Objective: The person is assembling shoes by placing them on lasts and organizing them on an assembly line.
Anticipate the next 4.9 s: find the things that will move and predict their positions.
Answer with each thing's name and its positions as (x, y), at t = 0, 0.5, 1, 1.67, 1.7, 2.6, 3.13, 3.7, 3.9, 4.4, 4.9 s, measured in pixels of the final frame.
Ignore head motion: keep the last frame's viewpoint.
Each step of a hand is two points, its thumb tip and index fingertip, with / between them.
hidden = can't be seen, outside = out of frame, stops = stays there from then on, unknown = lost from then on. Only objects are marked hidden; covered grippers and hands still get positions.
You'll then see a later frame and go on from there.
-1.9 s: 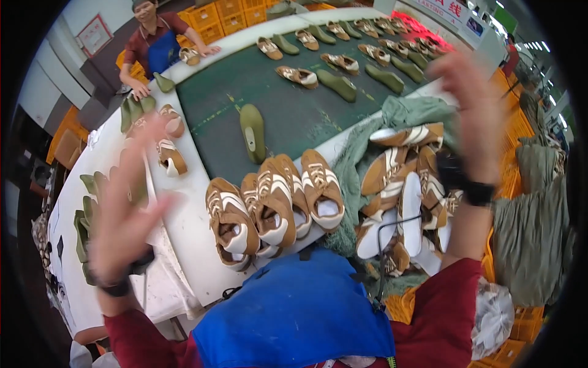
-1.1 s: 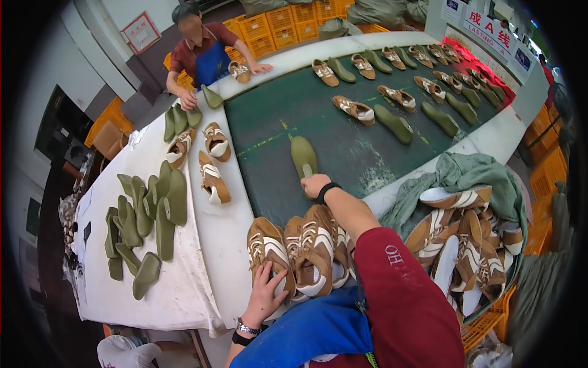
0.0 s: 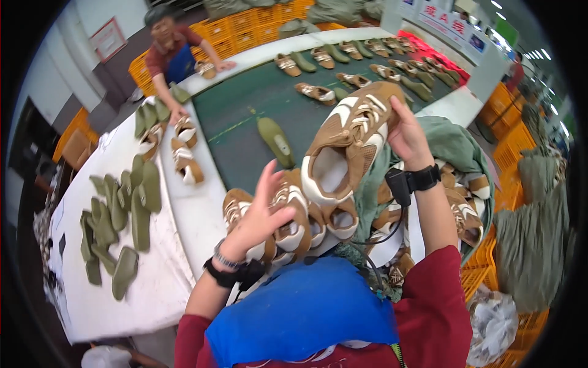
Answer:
green shoe last: (275, 142) (275, 142) (275, 142) (275, 142) (275, 142) (275, 142) (275, 142) (275, 142) (275, 142) (275, 142) (287, 128)
brown and white sneaker: (349, 143) (263, 170) (213, 181) (199, 153) stops
brown and white sneaker: (434, 192) (434, 192) (434, 192) (434, 192) (435, 182) (307, 158) (269, 171) (261, 179) (254, 174) (256, 144) (266, 118)
left hand: (295, 210)/(272, 166) (274, 217)/(247, 183) (206, 197)/(202, 187) (200, 198)/(208, 191) (205, 197)/(212, 190) (311, 211)/(284, 166) (266, 194)/(256, 176) (248, 196)/(240, 183) (235, 191)/(229, 182) (236, 193)/(225, 174) (245, 242)/(234, 225)
right hand: (394, 99)/(384, 93) (283, 193)/(274, 154) (319, 178)/(314, 156) (424, 208)/(443, 195) (426, 209)/(446, 196) (332, 167)/(328, 159) (298, 186)/(294, 161) (288, 196)/(271, 192) (279, 201)/(264, 196) (267, 159)/(263, 150) (292, 131)/(287, 122)

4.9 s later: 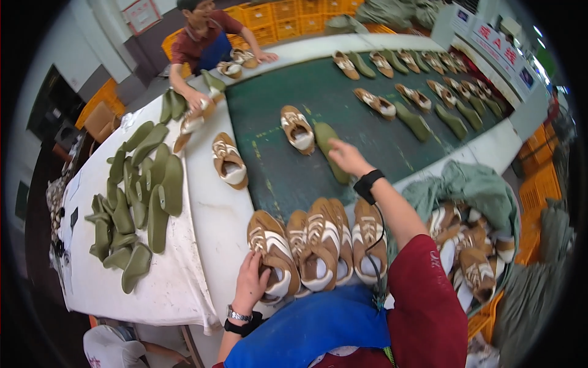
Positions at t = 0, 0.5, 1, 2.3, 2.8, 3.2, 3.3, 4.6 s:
green shoe last: (331, 150) (360, 156) stops
brown and white sneaker: (441, 279) (441, 279) (462, 264) (464, 254) stops
brown and white sneaker: hidden (412, 311) (412, 311) (410, 310) (432, 310) (437, 271) (398, 266) (211, 263)
brown and white sneaker: (478, 273) (478, 273) (478, 273) (478, 273) (478, 273) (478, 273) (478, 273) (466, 262)
left hand: (268, 272)/(258, 253) (260, 265)/(257, 244) (304, 279)/(311, 262) (229, 263)/(217, 241) (210, 232)/(206, 218) (313, 284)/(321, 250) (327, 290)/(342, 262) (208, 247)/(205, 232)
right hand: (335, 154)/(331, 143) (441, 273)/(439, 268) (440, 278)/(458, 269) (412, 298)/(415, 300) (444, 310)/(442, 313) (477, 275)/(473, 263) (454, 255)/(445, 242) (469, 267)/(466, 274)

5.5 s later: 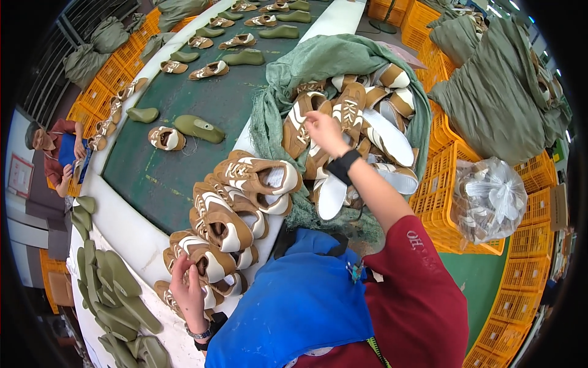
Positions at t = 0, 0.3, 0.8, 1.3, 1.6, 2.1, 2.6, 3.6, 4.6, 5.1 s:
brown and white sneaker: (318, 156) (322, 139) (246, 134) (157, 246) (153, 255) (170, 232) (171, 236) (195, 239) (189, 223) (167, 218)
left hand: (192, 267)/(185, 255) (201, 262)/(194, 251) (226, 246)/(194, 216) (160, 264)/(174, 238) (159, 269)/(167, 247) (168, 261)/(159, 249) (162, 260)/(155, 250) (162, 267)/(152, 254) (158, 266)/(156, 254) (152, 274)/(128, 269)
right hand: (304, 127)/(307, 120) (319, 153)/(323, 150) (301, 154)/(280, 139) (197, 251)/(159, 206) (164, 245)/(142, 235) (178, 251)/(163, 246) (177, 250)/(164, 246) (187, 248)/(184, 251) (168, 224)/(150, 203) (183, 243)/(170, 236)

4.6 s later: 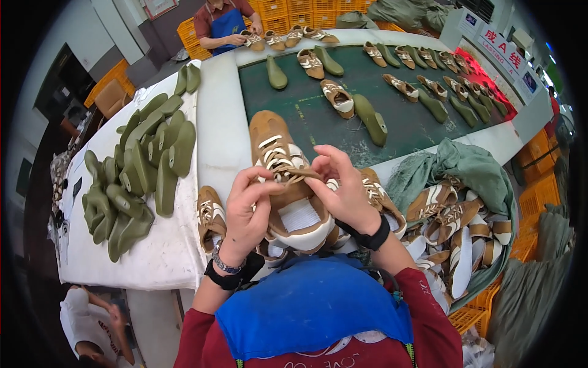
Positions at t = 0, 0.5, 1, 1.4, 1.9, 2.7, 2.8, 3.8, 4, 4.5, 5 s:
brown and white sneaker: (288, 179) (272, 156) (228, 104) (210, 81) (210, 81) hidden hidden hidden hidden hidden hidden
green shoe last: (166, 182) (166, 182) (166, 182) (164, 161) (227, 135) (316, 124) stops
brown and white sneaker: hidden hidden hidden hidden hidden (391, 257) (388, 252) (381, 202) (325, 174) stops
left hand: (262, 196)/(275, 188) (238, 191)/(222, 166) (200, 241)/(194, 234) (174, 174)/(165, 163) (227, 148)/(214, 141) (278, 163)/(286, 145) (264, 180)/(275, 156) (355, 227)/(360, 191) (318, 213)/(315, 171) (300, 197)/(295, 177) (293, 197)/(306, 188)
right hand: (312, 181)/(318, 152) (297, 201)/(293, 185) (229, 119)/(226, 107) (311, 163)/(305, 155) (371, 188)/(369, 182) (404, 250)/(415, 246) (408, 245)/(421, 246) (393, 216)/(406, 201) (354, 221)/(349, 201) (331, 204)/(318, 188) (335, 208)/(324, 198)

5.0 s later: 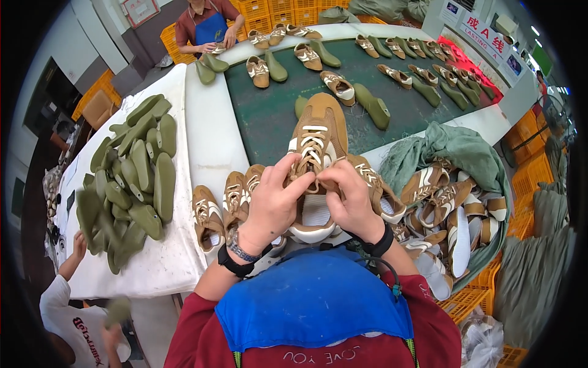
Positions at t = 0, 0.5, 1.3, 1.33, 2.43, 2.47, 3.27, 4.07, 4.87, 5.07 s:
brown and white sneaker: (317, 166) (286, 176) (282, 107) (292, 104) stops
green shoe last: (164, 187) (164, 187) (164, 187) (164, 187) (189, 141) (186, 135) (192, 81) hidden hidden hidden
green shoe last: (167, 134) (167, 134) (167, 134) (167, 134) (167, 134) (167, 134) (214, 137) (282, 137) stops
brown and white sneaker: (423, 187) (423, 187) hidden hidden hidden hidden hidden (421, 186) (463, 204) (442, 204)
left hand: (290, 185)/(302, 173) (261, 175)/(269, 171) (190, 221)/(179, 212) (184, 221)/(173, 213) (197, 160)/(181, 161) (194, 152)/(178, 152) (216, 152)/(214, 137) (264, 152)/(268, 136) (321, 207)/(333, 183) (351, 223)/(372, 170)
right hand: (332, 192)/(321, 181) (304, 202)/(300, 180) (289, 128)/(282, 121) (289, 130)/(282, 123) (355, 154)/(352, 146) (355, 154)/(352, 147) (365, 169)/(362, 160) (412, 195)/(413, 204) (478, 208)/(475, 211) (475, 208)/(466, 192)

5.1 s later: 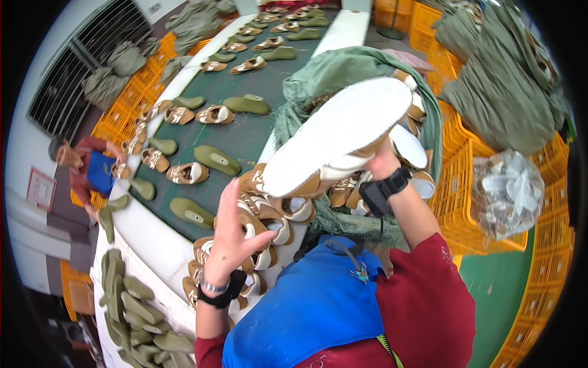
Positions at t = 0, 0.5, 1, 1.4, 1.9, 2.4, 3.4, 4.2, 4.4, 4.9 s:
brown and white sneaker: (335, 140) (263, 169) (242, 214) (256, 207) stops
brown and white sneaker: (418, 182) (418, 182) (418, 182) (418, 182) (408, 177) (198, 210) (149, 229) stops
brown and white sneaker: (368, 180) (368, 180) (368, 180) (368, 180) (368, 180) (366, 179) (362, 178) (285, 176) stops
brown and white sneaker: (408, 147) (408, 147) (408, 147) (408, 147) (408, 147) (408, 147) (408, 147) (408, 147) (408, 147) (384, 143)
left hand: (267, 231)/(237, 185) (251, 241)/(230, 216) (259, 235)/(252, 233) (254, 238)/(244, 221) (255, 238)/(248, 224) (200, 235)/(211, 227) (195, 248)/(194, 235) (246, 265)/(242, 248) (245, 264)/(241, 247) (250, 256)/(246, 238)
right hand: (367, 111)/(346, 109) (304, 137)/(284, 142) (278, 212)/(275, 202) (387, 170)/(392, 163) (425, 185)/(433, 165) (255, 248)/(235, 235) (368, 181)/(367, 183) (321, 173)/(319, 167) (350, 146)/(352, 132) (405, 169)/(403, 160)

